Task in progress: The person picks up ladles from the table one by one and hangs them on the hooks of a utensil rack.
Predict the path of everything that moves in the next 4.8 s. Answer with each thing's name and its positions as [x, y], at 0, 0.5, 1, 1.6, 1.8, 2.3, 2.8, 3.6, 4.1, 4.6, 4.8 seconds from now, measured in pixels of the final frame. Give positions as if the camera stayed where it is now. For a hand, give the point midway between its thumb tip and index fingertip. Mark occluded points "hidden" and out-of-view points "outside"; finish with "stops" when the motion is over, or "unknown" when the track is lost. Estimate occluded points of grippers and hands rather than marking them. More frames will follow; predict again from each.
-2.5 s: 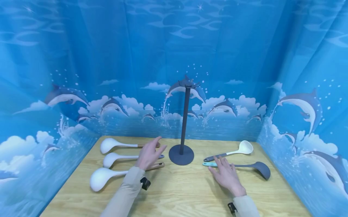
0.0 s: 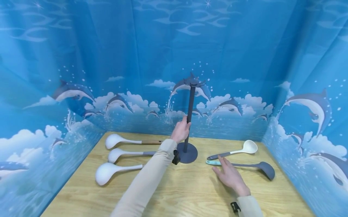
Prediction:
dark gray utensil rack: [189, 125] [190, 128] [190, 132] [189, 138] stops
left hand: [190, 120] [192, 125] [192, 131] [192, 135] [192, 137] [191, 141] [187, 142] [160, 157] [146, 162] [144, 168] [145, 168]
right hand: [215, 161] [215, 161] [212, 160] [210, 154] [210, 151] [210, 146] [208, 144] [209, 143] [210, 143] [207, 143] [207, 142]

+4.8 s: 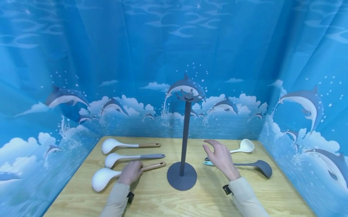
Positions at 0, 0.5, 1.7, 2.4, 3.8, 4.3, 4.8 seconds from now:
large white ladle with light wooden handle: [125, 172] [125, 172] [135, 157] [140, 153] [149, 134] [154, 127] [158, 123]
left hand: [142, 171] [143, 171] [149, 148] [151, 142] [158, 123] [162, 115] [166, 112]
right hand: [203, 143] [203, 141] [200, 127] [204, 100] [192, 97] stops

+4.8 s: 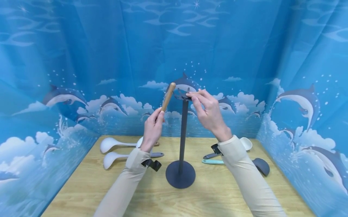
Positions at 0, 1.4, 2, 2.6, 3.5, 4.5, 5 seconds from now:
large white ladle with light wooden handle: [157, 122] [166, 118] [169, 120] [173, 122] [177, 124] stops
left hand: [165, 110] [173, 109] [175, 112] [177, 116] [180, 120] [179, 121] [178, 123]

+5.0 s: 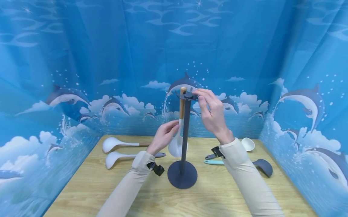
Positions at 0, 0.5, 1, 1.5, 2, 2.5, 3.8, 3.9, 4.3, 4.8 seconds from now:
left hand: [180, 123] [174, 128] [171, 132] [165, 137] [160, 145] [154, 147] [145, 157] [145, 157] [146, 154] [146, 146]
right hand: [195, 94] [206, 95] [208, 111] [208, 126] [209, 137] [211, 141] [211, 146] stops

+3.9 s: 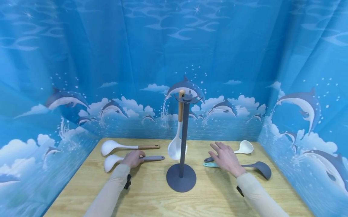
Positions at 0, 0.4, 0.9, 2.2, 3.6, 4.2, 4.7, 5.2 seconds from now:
pale ladle with gray handle: [132, 159] [132, 158] [134, 153] [143, 139] [149, 133] [151, 130] [153, 126] [155, 124]
left hand: [144, 159] [144, 157] [145, 149] [148, 133] [154, 126] [157, 122] [158, 118] [160, 116]
right hand: [210, 149] [210, 149] [209, 148] [205, 141] [198, 128] [201, 113] [201, 96] [192, 99]

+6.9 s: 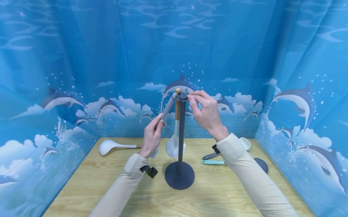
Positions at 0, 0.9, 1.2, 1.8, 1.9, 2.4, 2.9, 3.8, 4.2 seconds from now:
pale ladle with gray handle: [160, 124] [165, 125] [166, 126] stops
left hand: [163, 117] [167, 121] [168, 122] [170, 124] [170, 124] [165, 125] [154, 127] [148, 135] [143, 139]
right hand: [188, 98] [188, 98] [187, 99] [189, 96] [191, 95] [197, 95] [201, 106] [205, 125] [207, 128]

